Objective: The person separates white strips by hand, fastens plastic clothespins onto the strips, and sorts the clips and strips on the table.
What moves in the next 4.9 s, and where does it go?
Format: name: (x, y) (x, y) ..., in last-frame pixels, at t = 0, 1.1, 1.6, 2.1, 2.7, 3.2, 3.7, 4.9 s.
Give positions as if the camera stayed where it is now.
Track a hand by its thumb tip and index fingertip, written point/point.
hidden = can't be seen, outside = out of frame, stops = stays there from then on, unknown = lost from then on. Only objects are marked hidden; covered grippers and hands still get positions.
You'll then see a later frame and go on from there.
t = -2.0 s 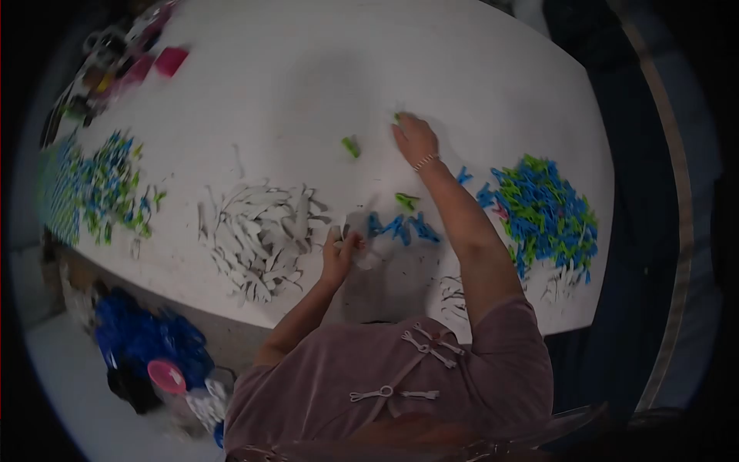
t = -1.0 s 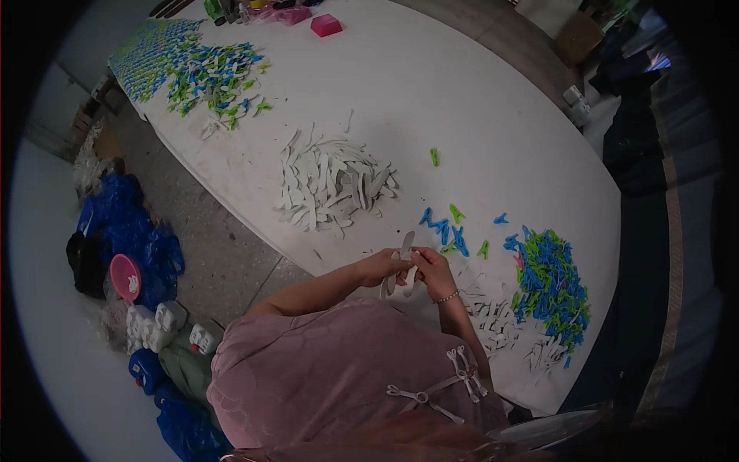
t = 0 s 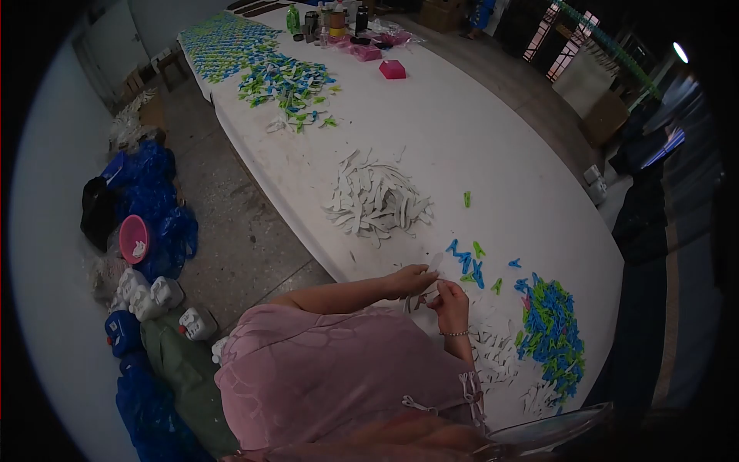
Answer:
small bunch of white strips: (430, 277) (459, 274) (464, 276) (460, 276) (453, 284) (452, 282) (440, 269) (459, 292)
left hand: (439, 272)/(433, 282) (444, 274)/(455, 261) (451, 276)/(453, 265) (452, 281)/(450, 280) (446, 278)/(446, 286) (451, 282)/(444, 282) (449, 273)/(443, 275) (457, 291)/(452, 300)
right hand: (442, 283)/(436, 282) (475, 277)/(472, 272) (478, 282)/(479, 273) (469, 287)/(468, 282) (465, 290)/(462, 288) (470, 291)/(466, 292) (556, 380)/(551, 376) (485, 297)/(483, 291)

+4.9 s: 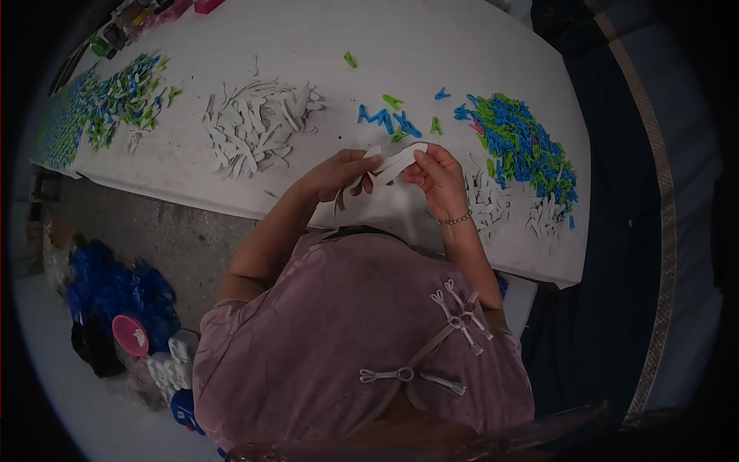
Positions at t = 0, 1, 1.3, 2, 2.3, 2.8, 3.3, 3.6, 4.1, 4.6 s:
small bunch of white strips: (387, 165) (383, 164) (382, 165) (396, 155) (407, 160) (354, 176) (364, 157) (366, 160) (379, 172) (347, 176)
left hand: (382, 166)/(385, 178) (371, 155)/(377, 154) (372, 159)/(373, 148) (360, 155)/(362, 160) (340, 136)/(350, 126) (338, 135)/(346, 116) (354, 148)/(364, 134) (361, 153)/(371, 148) (363, 175)/(367, 174) (360, 188)/(356, 184)
right hand: (420, 153)/(415, 148) (398, 154)/(394, 153) (392, 153)/(387, 150) (425, 146)/(421, 141) (426, 143)/(422, 139) (371, 169)/(367, 164) (364, 175)/(362, 170) (366, 178)/(363, 172) (377, 167)/(371, 164) (361, 163)/(345, 163)

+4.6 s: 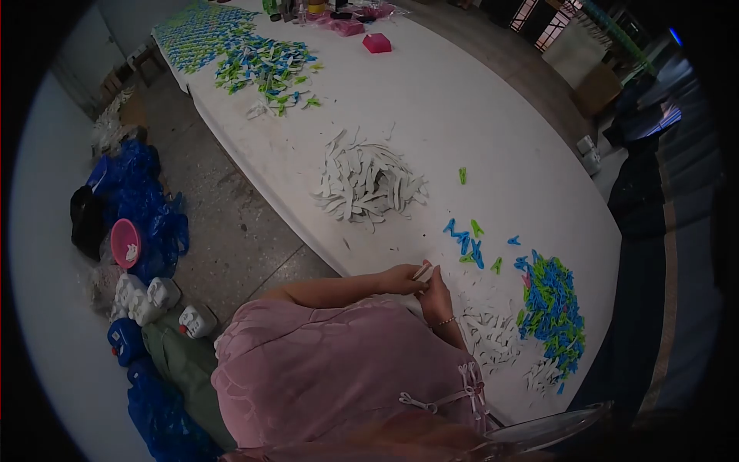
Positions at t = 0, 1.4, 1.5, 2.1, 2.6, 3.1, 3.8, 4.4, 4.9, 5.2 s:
single white strip: hidden hidden hidden (573, 343) (573, 343) (574, 343) (554, 391) (545, 384) hidden hidden
left hand: (428, 287)/(425, 281) (414, 255)/(424, 233) (422, 299)/(443, 275) (498, 365)/(520, 349) (537, 375)/(545, 365) (538, 365)/(537, 360) (556, 371)/(564, 364) (543, 377)/(549, 376) (533, 379)/(538, 379) (533, 390)/(540, 384)
right hand: (439, 268)/(425, 260) (434, 330)/(432, 326) (442, 335)/(440, 332) (542, 400)/(547, 401) (554, 385)/(554, 386) (582, 343)/(580, 346) (554, 390)/(556, 391) (547, 388)/(552, 384) (548, 381)/(550, 377) (550, 381)/(552, 382)

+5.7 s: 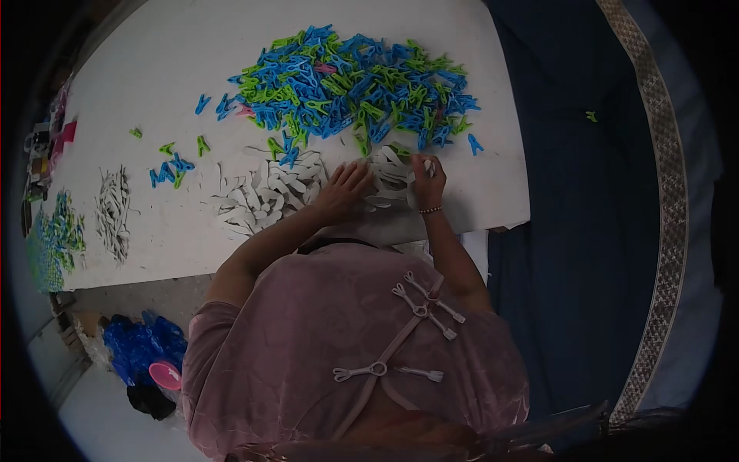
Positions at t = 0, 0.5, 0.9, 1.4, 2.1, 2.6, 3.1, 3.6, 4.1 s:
bundle of white strips: (391, 178) (388, 180) (375, 178) (369, 172) (410, 172) (409, 171) (391, 159) (379, 169) (386, 159)
left hand: (364, 215)/(372, 173) (355, 211)/(360, 175) (363, 198)/(366, 177) (362, 188)/(358, 164) (366, 198)/(362, 188) (367, 167)/(359, 166) (384, 190)/(389, 181) (386, 188)/(391, 169) (376, 183)/(370, 164)
right hand: (420, 156)/(416, 158) (419, 159)/(428, 156) (364, 199)/(389, 162) (367, 186)/(381, 169) (419, 184)/(422, 165) (410, 190)/(425, 163) (375, 170)/(389, 167) (355, 179)/(380, 154) (392, 142)/(397, 139)

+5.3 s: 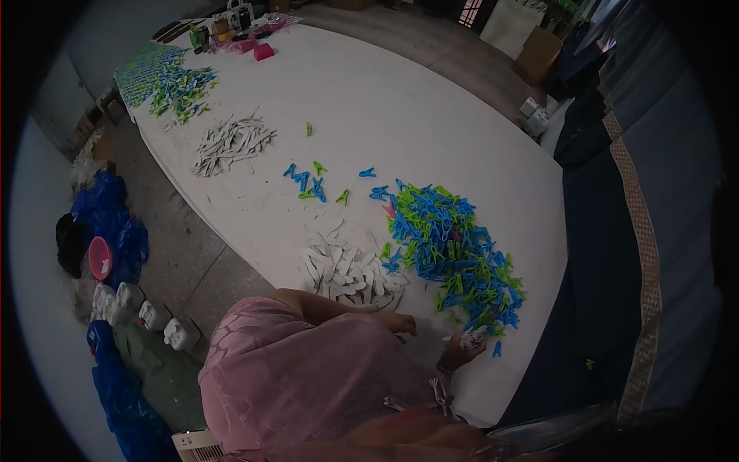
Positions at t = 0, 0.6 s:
left hand: (402, 342)/(414, 336) (362, 375)/(440, 395)

